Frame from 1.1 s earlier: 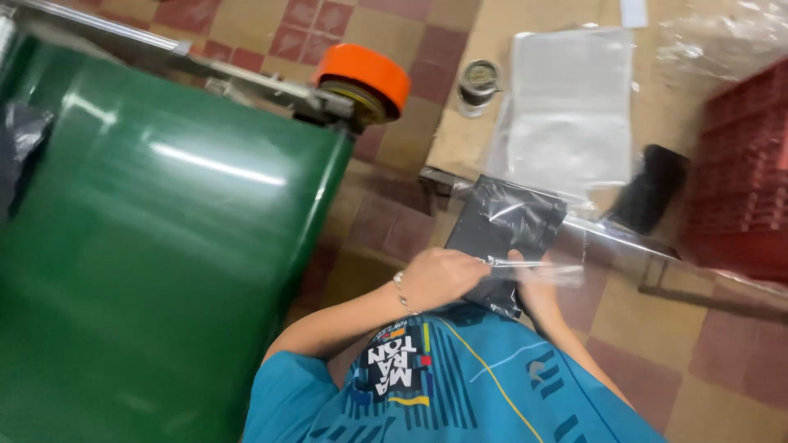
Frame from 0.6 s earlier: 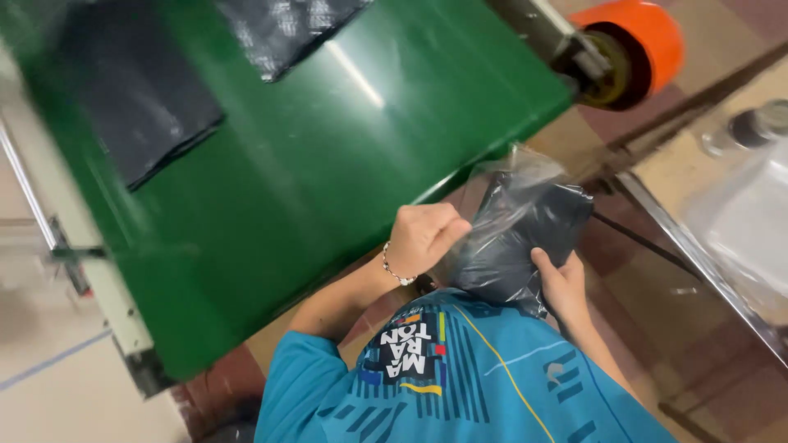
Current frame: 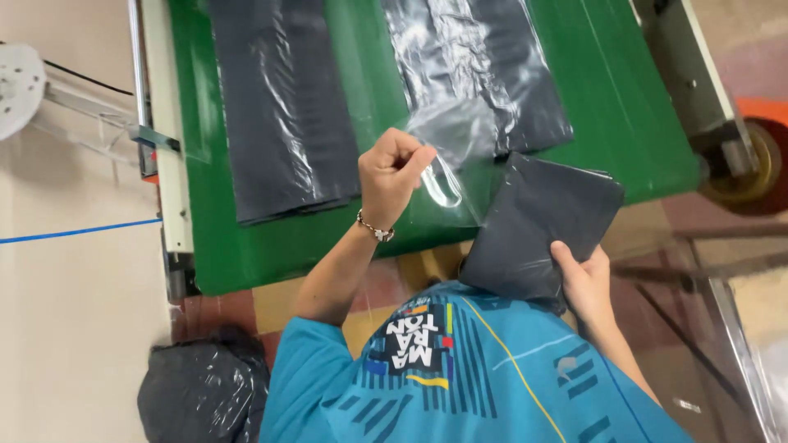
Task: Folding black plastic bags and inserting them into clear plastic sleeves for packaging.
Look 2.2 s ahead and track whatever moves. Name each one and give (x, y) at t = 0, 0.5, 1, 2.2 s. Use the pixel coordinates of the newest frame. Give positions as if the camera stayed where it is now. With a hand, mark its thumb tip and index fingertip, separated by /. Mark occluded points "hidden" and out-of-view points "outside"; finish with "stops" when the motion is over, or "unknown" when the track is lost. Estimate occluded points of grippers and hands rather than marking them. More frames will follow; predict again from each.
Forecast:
folded black plastic bag: (542, 230) (528, 183) (439, 177) (446, 186)
clear plastic sleeve: (451, 154) (342, 138) (368, 131) (362, 132)
left hand: (428, 146)/(420, 160) (406, 125)/(401, 133) (408, 182)/(403, 167) (189, 157)/(162, 157)
right hand: (556, 242)/(560, 239) (543, 187)/(544, 187) (449, 186)/(454, 189) (449, 195)/(462, 188)

